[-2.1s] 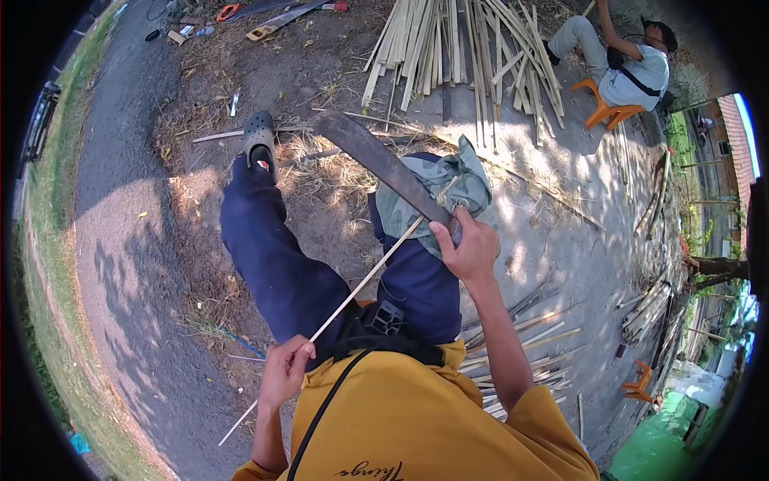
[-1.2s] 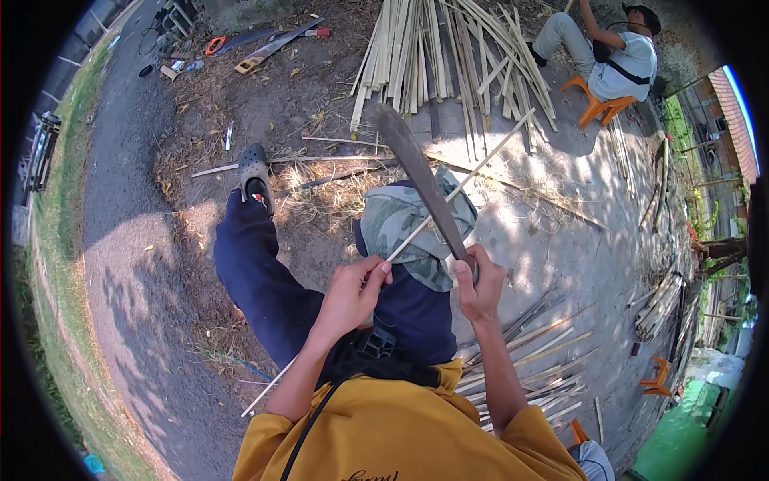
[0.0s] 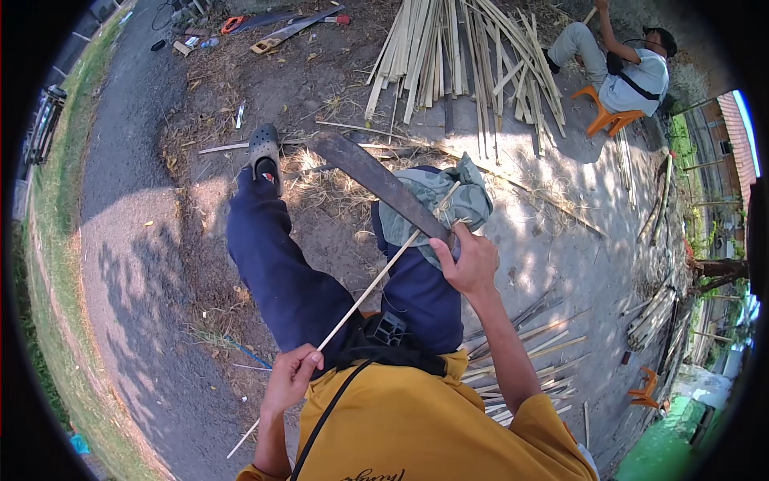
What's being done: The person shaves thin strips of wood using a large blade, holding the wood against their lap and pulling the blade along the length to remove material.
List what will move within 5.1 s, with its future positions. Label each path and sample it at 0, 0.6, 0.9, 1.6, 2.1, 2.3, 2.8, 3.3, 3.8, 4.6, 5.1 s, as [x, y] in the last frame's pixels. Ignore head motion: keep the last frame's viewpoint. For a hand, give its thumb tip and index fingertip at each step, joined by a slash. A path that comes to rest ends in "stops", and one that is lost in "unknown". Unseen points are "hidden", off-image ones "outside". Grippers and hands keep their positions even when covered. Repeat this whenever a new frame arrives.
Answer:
large dark machete: [394, 192] [422, 190] [524, 180] [378, 215] [386, 204] [394, 200] [388, 195] [400, 187] [413, 180] [550, 198] [508, 150]
thin bamboo strip: [358, 303] [302, 311] [367, 263] [401, 248] [398, 254] [383, 275] [354, 310] [351, 304] [332, 330] [340, 281] [334, 218]
left hand: [317, 350]/[317, 364] [252, 362]/[255, 377] [328, 290]/[327, 311] [395, 252]/[392, 265] [390, 263]/[388, 277] [376, 284]/[374, 300] [318, 352]/[316, 368] [319, 337]/[316, 350] [297, 369]/[297, 382] [318, 298]/[315, 317] [338, 239]/[326, 265]
right hand: [431, 238]/[453, 232] [447, 249]/[453, 244] [518, 230]/[497, 247] [419, 254]/[445, 247] [423, 244]/[449, 239] stops

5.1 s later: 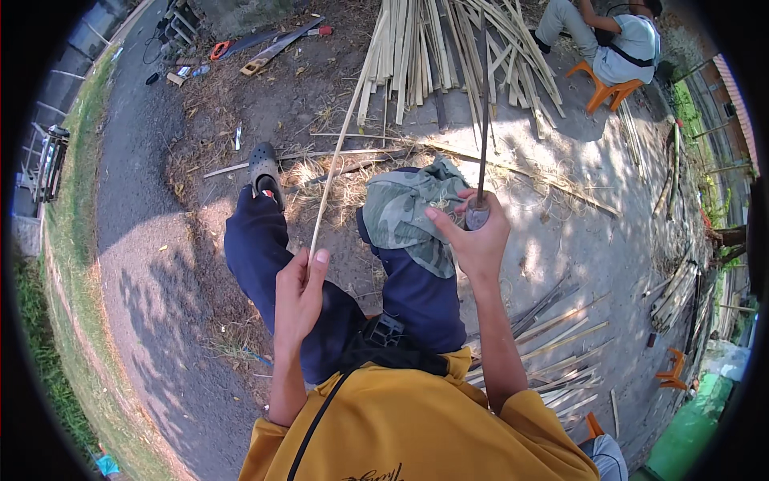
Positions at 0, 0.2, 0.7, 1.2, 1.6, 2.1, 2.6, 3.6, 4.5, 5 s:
large dark machete: [484, 138] [441, 134] [483, 136] [554, 218] [559, 236] [472, 169] [353, 210] [330, 207] [415, 177] [482, 239]
thin bamboo strip: [317, 228] [334, 194] [367, 186] [356, 190] [353, 198] [401, 234] [394, 239] [355, 310] [253, 313] [316, 251]
left hand: [322, 249]/[315, 274] [374, 206]/[337, 222] [398, 213]/[368, 207] [382, 214]/[358, 213] [369, 208]/[351, 223] [398, 235]/[398, 259] [394, 239]/[394, 259] [323, 352]/[321, 368] [232, 371]/[239, 388] [288, 272]/[287, 270]
right hand: [432, 207]/[462, 195] [412, 212]/[446, 197] [459, 213]/[466, 211] [535, 254]/[544, 257] [537, 267]/[539, 273] [479, 240]/[485, 242] [403, 242]/[433, 231] [409, 236]/[436, 227] [459, 228]/[454, 244] [478, 253]/[483, 268]

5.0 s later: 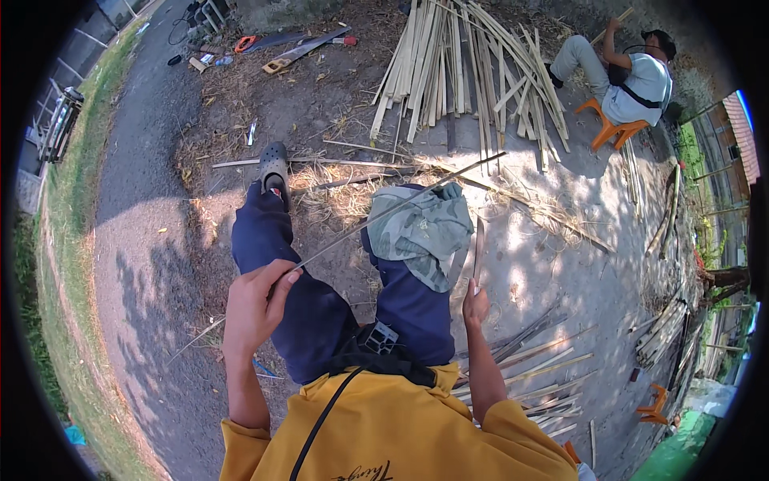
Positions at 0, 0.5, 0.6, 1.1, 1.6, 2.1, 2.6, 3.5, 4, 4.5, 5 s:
large dark machete: [478, 259] [463, 280] [458, 276] stops
thin bamboo strip: [322, 251] [358, 245] [364, 242] [363, 230] [356, 222] [352, 229] [350, 227] [353, 155] [347, 135] [341, 128] [348, 216]
left hand: [293, 268]/[292, 266] [338, 252]/[334, 248] [342, 247]/[338, 243] [328, 236]/[326, 228] [227, 241]/[218, 232] [183, 234]/[189, 241] [172, 231]/[187, 235] [147, 230]/[177, 227] [157, 221]/[188, 220] [144, 228]/[181, 207] [142, 233]/[150, 234]
right hand: [472, 274]/[475, 289] [452, 297]/[464, 298] [466, 285]/[477, 279] [515, 217]/[517, 203] [549, 220]/[548, 223] [532, 221]/[531, 225] [542, 205]/[517, 207] [592, 216]/[553, 193] [577, 210]/[542, 194] [589, 212]/[547, 187] [556, 227]/[552, 221]

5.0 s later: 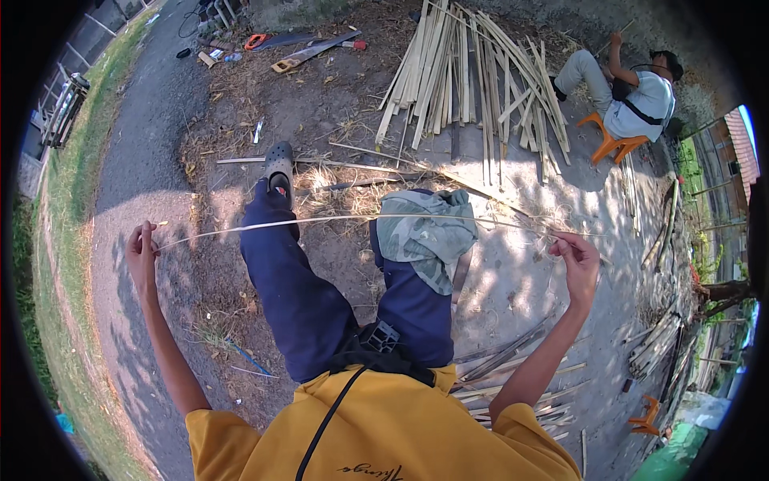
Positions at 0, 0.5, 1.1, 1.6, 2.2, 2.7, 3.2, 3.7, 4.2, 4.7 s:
thin bamboo strip: [361, 216] [308, 273] [349, 270] [329, 268] [328, 221] [372, 197] [371, 196] [218, 161] [282, 150] [374, 162]
green camouflage cloth: [425, 232] [425, 232] [425, 232] [425, 232] [425, 232] [424, 225] [422, 233] [460, 42] [407, 140] [447, 176]
left hand: [147, 220]/[155, 222] [340, 290]/[329, 233] [337, 270]/[342, 276] [326, 267]/[331, 277] [347, 223]/[330, 242] [400, 236]/[369, 213] [387, 224]/[366, 213] [248, 159]/[242, 175] [341, 172]/[294, 156] [403, 206]/[375, 179]
right hand: [558, 238]/[554, 232] [478, 231]/[471, 228] [488, 215]/[493, 182] [420, 238]/[425, 225] [396, 249]/[396, 240] [415, 282]/[408, 270] [459, 222]/[460, 203] [430, 87]/[426, 65] [416, 128]/[417, 85] [499, 145]/[501, 113]

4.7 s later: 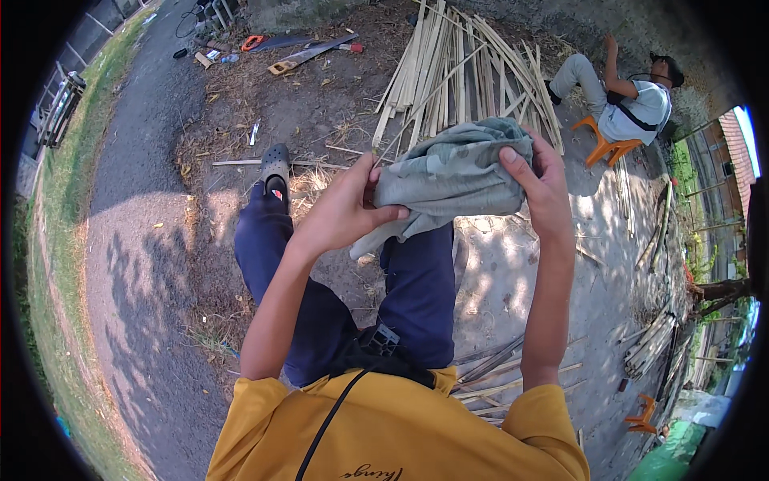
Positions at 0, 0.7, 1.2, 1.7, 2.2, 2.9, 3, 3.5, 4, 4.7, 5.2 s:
large dark machete: [460, 265] [460, 265] [460, 265] [460, 265] [460, 265] [461, 265] [465, 266] [498, 250] [472, 173] [401, 190] [389, 205]
thin bamboo strip: [374, 166] [381, 203] [370, 211] [365, 209] [323, 183] [394, 171] [397, 169] [397, 212] [405, 241] [366, 284] [391, 267]
green camouflage cloth: [447, 180] [443, 230] [426, 227] [428, 240] [418, 232] stops
left hand: [403, 210]/[375, 183] [407, 227]/[382, 219] [389, 225]/[370, 221] [385, 229]/[369, 220] [356, 205]/[327, 204] [414, 201]/[391, 185] [419, 198]/[393, 185] [397, 213]/[393, 236] [408, 238]/[409, 252] [362, 293]/[353, 286] [390, 267]/[387, 266]
right hand: [499, 150]/[500, 119] [489, 222]/[503, 197] [461, 205]/[473, 176] [405, 211]/[418, 180] [466, 275]/[479, 273] [435, 312]/[450, 308] [440, 309]/[453, 309] [490, 287]/[481, 301] [476, 274]/[481, 278] [422, 268]/[440, 264] [419, 280]/[439, 272]

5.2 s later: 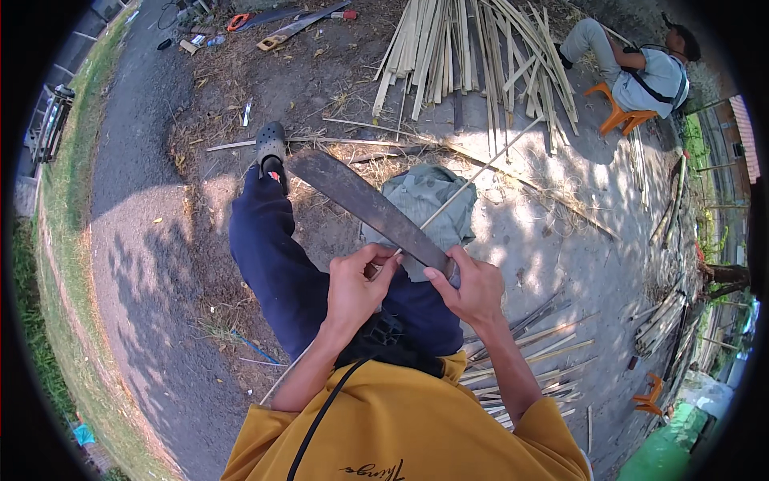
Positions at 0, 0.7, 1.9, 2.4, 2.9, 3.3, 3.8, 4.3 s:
large dark machete: [379, 214] [375, 214] [394, 201] [384, 220] [386, 199] [390, 199] [397, 189] [394, 192]
thin bamboo strip: [396, 254] [392, 253] [343, 299] [386, 265] [415, 228] [398, 246] [350, 295] [360, 282]
left hand: [395, 254]/[392, 252] [397, 246]/[393, 245] [308, 328]/[304, 329] [374, 273]/[375, 267] [408, 235]/[416, 240] [394, 249]/[397, 252] [334, 309]/[337, 310] [353, 289]/[354, 288]
right hand: [427, 268]/[449, 257] [416, 256]/[441, 248] [426, 248]/[447, 237] [427, 273]/[447, 260] [421, 242]/[450, 232] [423, 232]/[453, 225] [432, 227]/[460, 223] [431, 229]/[457, 223]

